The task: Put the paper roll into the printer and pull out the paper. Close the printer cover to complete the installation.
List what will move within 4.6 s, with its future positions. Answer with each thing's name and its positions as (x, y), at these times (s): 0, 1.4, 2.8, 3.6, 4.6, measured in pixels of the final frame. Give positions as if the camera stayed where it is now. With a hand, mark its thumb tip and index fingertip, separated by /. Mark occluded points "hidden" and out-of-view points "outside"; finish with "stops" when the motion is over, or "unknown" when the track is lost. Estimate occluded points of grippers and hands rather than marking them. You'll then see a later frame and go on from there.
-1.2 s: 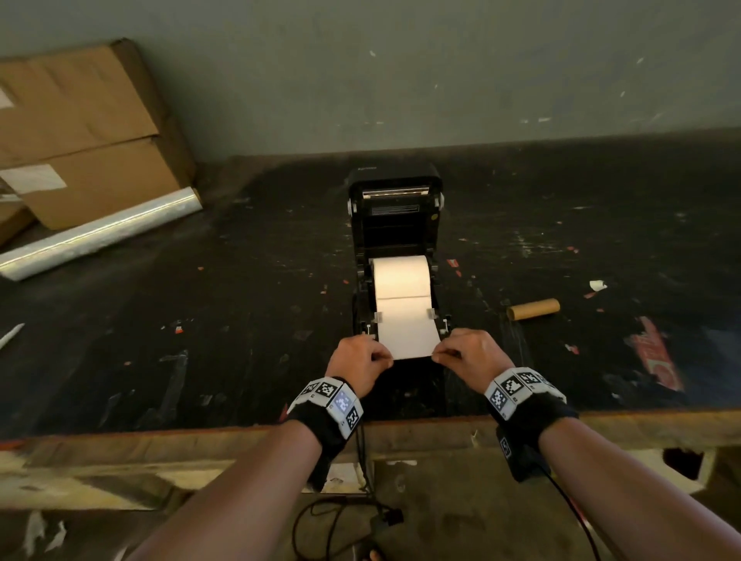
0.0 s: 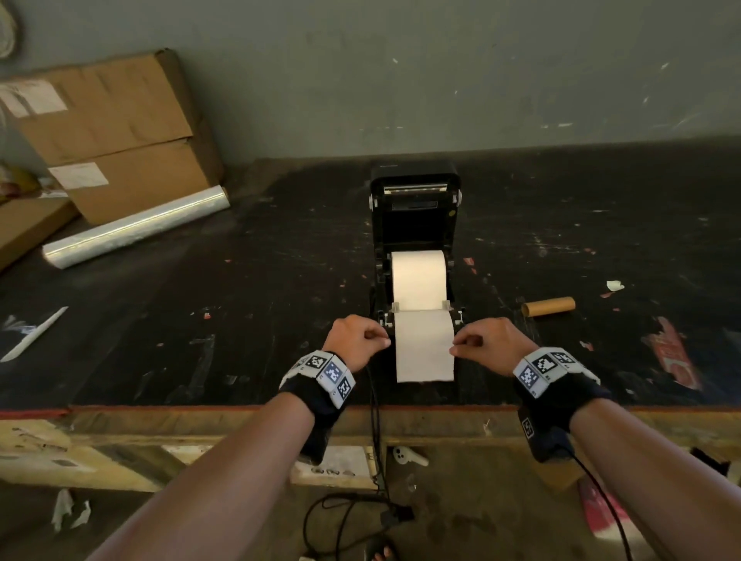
white paper roll: (421, 307) (415, 325) stops
black printer cover: (416, 208) (416, 197) (420, 272) stops
left hand: (389, 339)/(390, 335) (388, 167)/(385, 178) (412, 308)/(388, 273) stops
right hand: (451, 350)/(452, 345) (446, 172)/(452, 169) (438, 307)/(472, 273) stops

